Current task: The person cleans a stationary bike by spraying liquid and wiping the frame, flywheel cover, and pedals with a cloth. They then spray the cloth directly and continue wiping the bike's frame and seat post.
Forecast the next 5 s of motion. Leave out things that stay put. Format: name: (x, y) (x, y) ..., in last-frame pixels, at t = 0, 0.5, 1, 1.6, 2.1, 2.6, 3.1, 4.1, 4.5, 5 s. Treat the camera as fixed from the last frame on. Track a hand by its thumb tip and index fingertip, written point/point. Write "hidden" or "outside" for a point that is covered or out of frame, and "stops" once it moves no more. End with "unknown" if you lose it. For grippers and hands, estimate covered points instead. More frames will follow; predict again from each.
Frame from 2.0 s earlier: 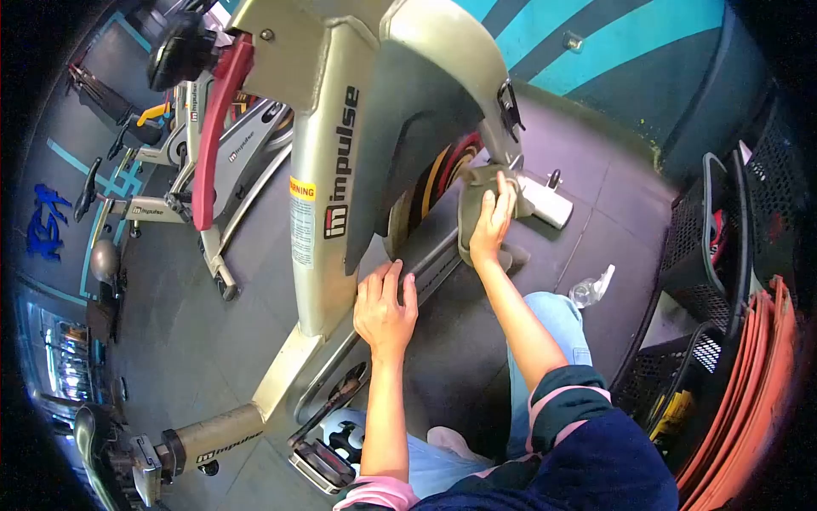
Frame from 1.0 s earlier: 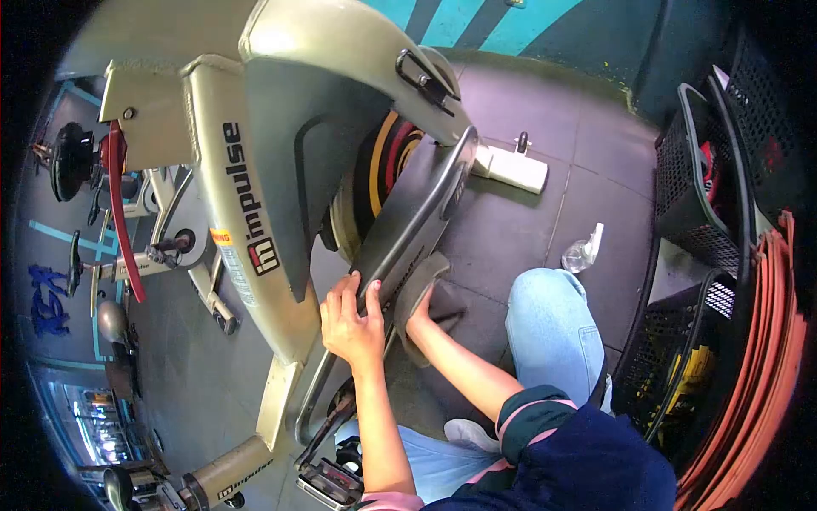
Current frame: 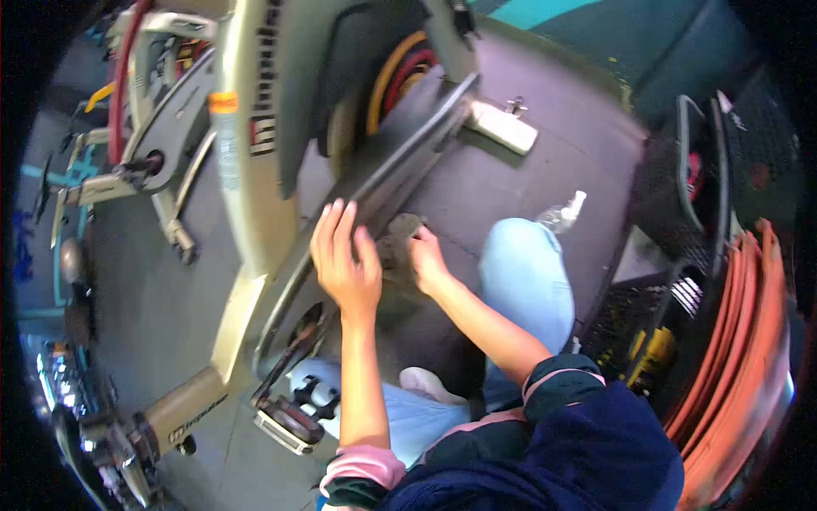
olive-grey cleaning cloth: (402, 249) (399, 280) (410, 297) (401, 299) (372, 334) (372, 334) (372, 334) (372, 334) (371, 330) outside
clear spray bottle with white nozzle: (559, 216) (559, 216) (574, 208) (509, 200) (308, 345) (265, 371) (261, 388) (373, 304) stops
left hand: (363, 228)/(352, 205) (395, 293)/(392, 290) (423, 325)/(413, 331) (418, 322)/(398, 318) (309, 437)/(309, 426) (265, 399)/(261, 391) (262, 399)/(260, 392) (267, 392)/(261, 386) (266, 401)/(259, 397) (295, 443)/(248, 436)
right hand: (403, 238)/(396, 226) (566, 196)/(568, 187) (554, 206)/(573, 189) (511, 156)/(496, 139) (258, 345)/(283, 327) (222, 395)/(253, 362) (238, 398)/(257, 362) (440, 277)/(444, 261) (429, 295)/(421, 289) (293, 418)/(274, 410)

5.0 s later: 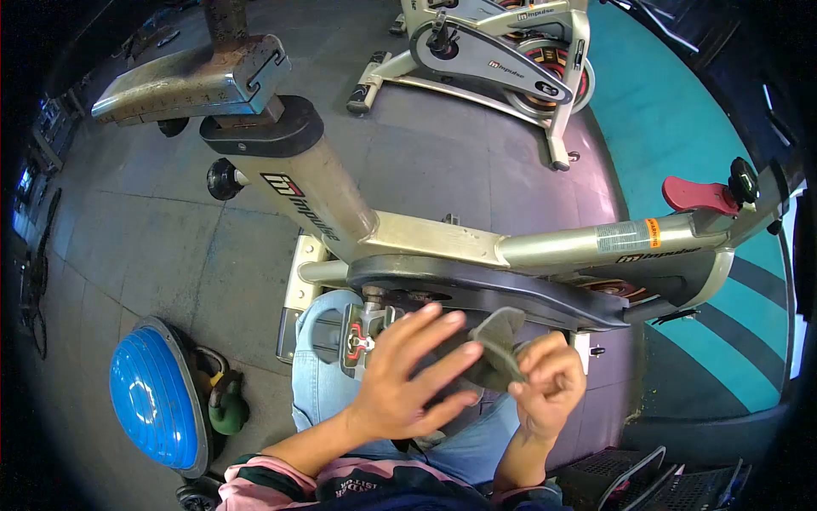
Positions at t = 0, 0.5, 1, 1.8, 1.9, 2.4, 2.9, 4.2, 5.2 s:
olive-grey cleaning cloth: (495, 349) (256, 366) (393, 264) (366, 274) (364, 275) (398, 275) (374, 268) (599, 365) (550, 293)
left hand: (468, 392)/(473, 351) (145, 354)/(127, 336) (387, 265)/(402, 255) (364, 276)/(379, 269) (367, 283)/(375, 270) (372, 266)/(384, 255) (368, 276)/(368, 264) (497, 458)/(521, 430) (367, 317)/(386, 303)
right hand: (508, 380)/(535, 368) (514, 279)/(518, 265) (513, 279)/(510, 266) (510, 281)/(505, 264) (510, 282)/(505, 265) (510, 282)/(503, 263) (507, 281)/(502, 265) (642, 375)/(645, 346) (540, 295)/(540, 285)

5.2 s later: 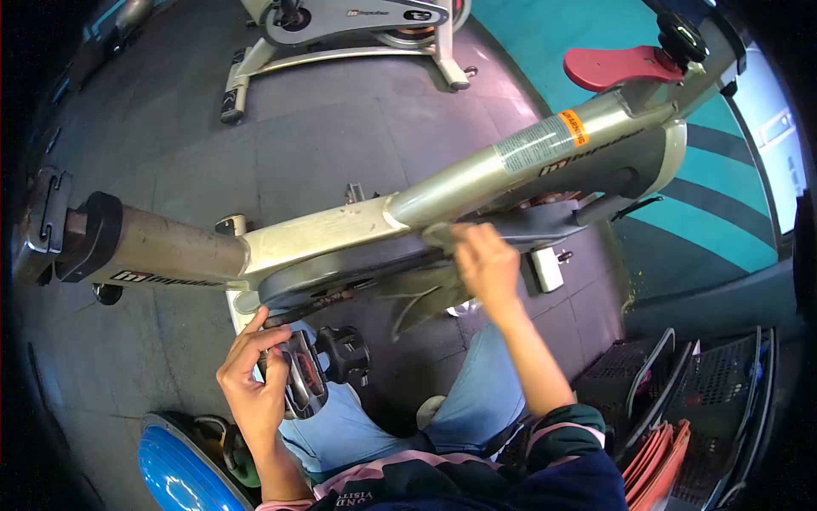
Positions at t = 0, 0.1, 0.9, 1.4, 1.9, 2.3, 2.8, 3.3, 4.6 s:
olive-grey cleaning cloth: (431, 278) (480, 268) (527, 270) (498, 274) (547, 251) (437, 287) (488, 259) (412, 337) (416, 382)
clear spray bottle with white nozzle: (462, 307) (462, 307) (462, 307) (462, 307) (462, 307) (462, 307) (462, 307) (462, 307) (440, 340)
left hand: (273, 356)/(283, 335) (273, 356)/(283, 336) (273, 351)/(284, 333) (272, 347)/(284, 335) (280, 350)/(288, 333) (313, 346)/(323, 319) (318, 365)/(322, 349) (416, 352)/(420, 324) (432, 366)/(413, 344)
right hand: (462, 244)/(458, 232) (511, 230)/(511, 221) (569, 223)/(570, 216) (552, 230)/(550, 214) (560, 226)/(558, 225) (468, 260)/(466, 229) (501, 267)/(506, 241) (489, 299)/(504, 276) (431, 344)/(442, 300)

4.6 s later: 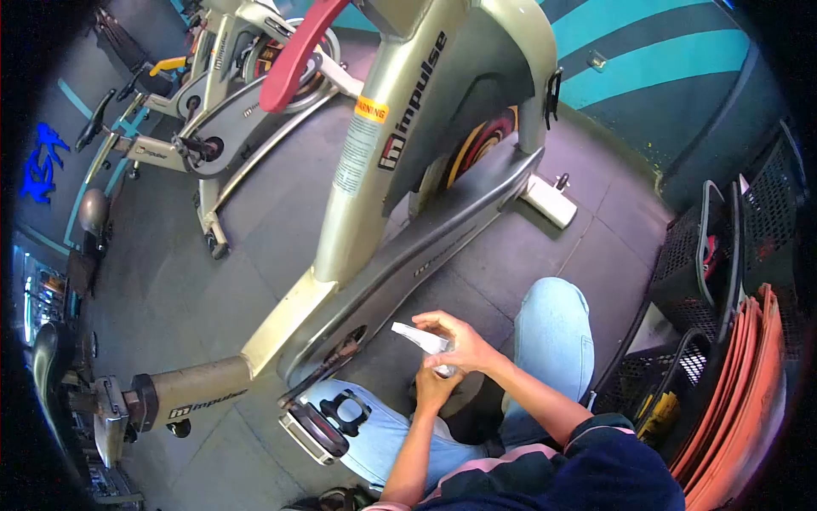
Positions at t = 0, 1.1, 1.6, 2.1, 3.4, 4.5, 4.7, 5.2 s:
olive-grey cleaning cloth: (460, 390) (443, 390) (433, 369) (420, 348) (419, 313) (505, 238) (535, 214) (515, 217)
clear spray bottle with white nozzle: (434, 351) (465, 333) (486, 300) stops
left hand: (466, 369)/(442, 356) (466, 374)/(433, 346) (441, 368)/(430, 357) (426, 358)/(421, 352) (414, 363)/(414, 353) (415, 364)/(415, 354) (416, 365)/(415, 354) (419, 348)/(415, 337)
right hand: (422, 361)/(417, 316) (446, 308)/(457, 307) (482, 297)/(503, 278) (416, 349)/(416, 330) (404, 322)/(395, 312) (518, 171)/(532, 170) (519, 171)/(533, 168) (543, 154)/(547, 154)

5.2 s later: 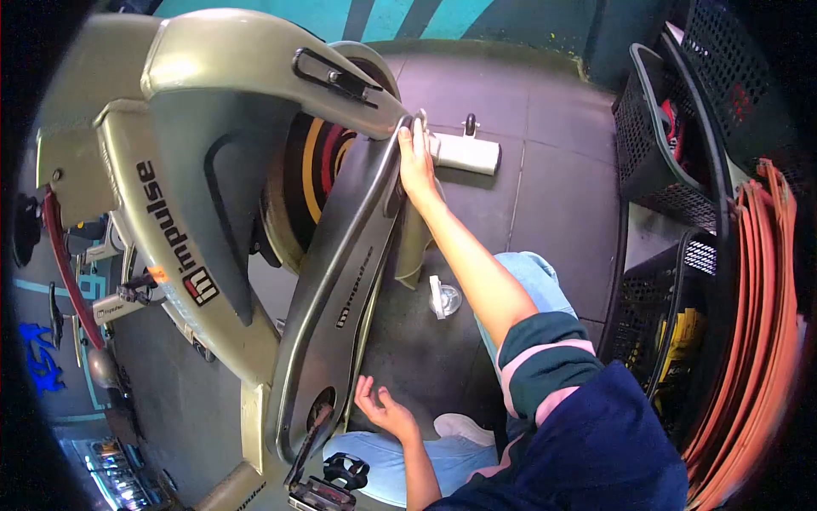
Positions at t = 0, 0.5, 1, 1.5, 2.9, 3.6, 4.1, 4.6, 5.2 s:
olive-grey cleaning cloth: (414, 211) (431, 172) (426, 150) (404, 275) (402, 307) (372, 292) (401, 199) (409, 215) (410, 217)
left hand: (382, 388)/(373, 379) (318, 305)/(307, 285) (326, 298)/(315, 277) (324, 299)/(313, 280) (323, 312)/(311, 282) (324, 311)/(312, 283) (326, 308)/(314, 282) (327, 303)/(315, 281) (326, 300)/(314, 278)
right hand: (404, 128)/(419, 119) (371, 167)/(376, 146) (415, 133)/(419, 118) (378, 278)/(365, 279) (413, 240)/(385, 249) (351, 316)/(356, 285) (375, 198)/(394, 170) (364, 208)/(390, 182) (358, 238)/(383, 203)

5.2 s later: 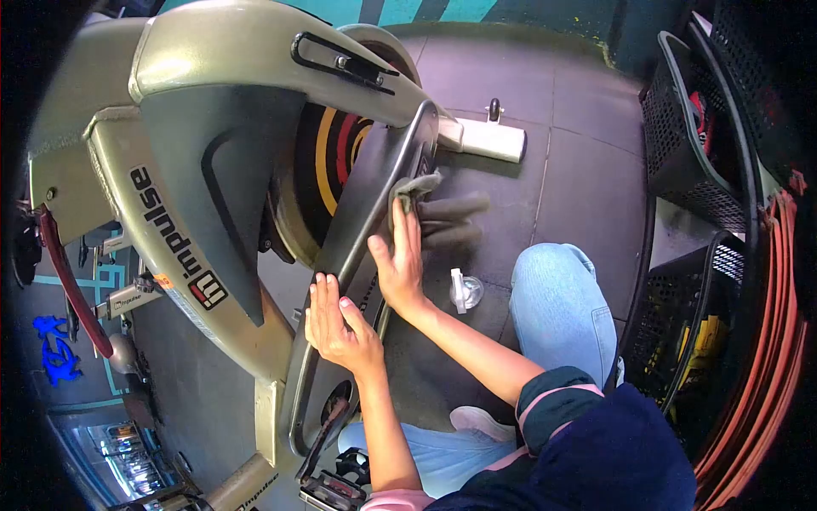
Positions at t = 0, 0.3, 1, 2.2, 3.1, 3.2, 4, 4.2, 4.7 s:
olive-grey cleaning cloth: (431, 211) (446, 194) (416, 213) (425, 226) (402, 284) (398, 308) (427, 351) (427, 353) (427, 363)
clear spray bottle with white nozzle: (465, 291) (465, 291) (465, 291) (465, 291) (465, 291) (465, 291) (457, 298) (459, 295) (399, 359)
left hand: (341, 298)/(329, 275) (343, 297)/(330, 275) (343, 295)/(330, 274) (340, 304)/(328, 278) (344, 306)/(327, 283) (356, 330)/(336, 303) (413, 375)/(411, 378) (414, 378)/(413, 378) (410, 373)/(410, 361)
right hand: (375, 233)/(402, 195) (420, 121)/(435, 104) (366, 234)/(402, 192) (374, 238)/(405, 202) (389, 293)/(403, 264) (392, 327)/(397, 302) (450, 318)/(478, 276) (446, 302)/(467, 267) (404, 354)/(396, 336)

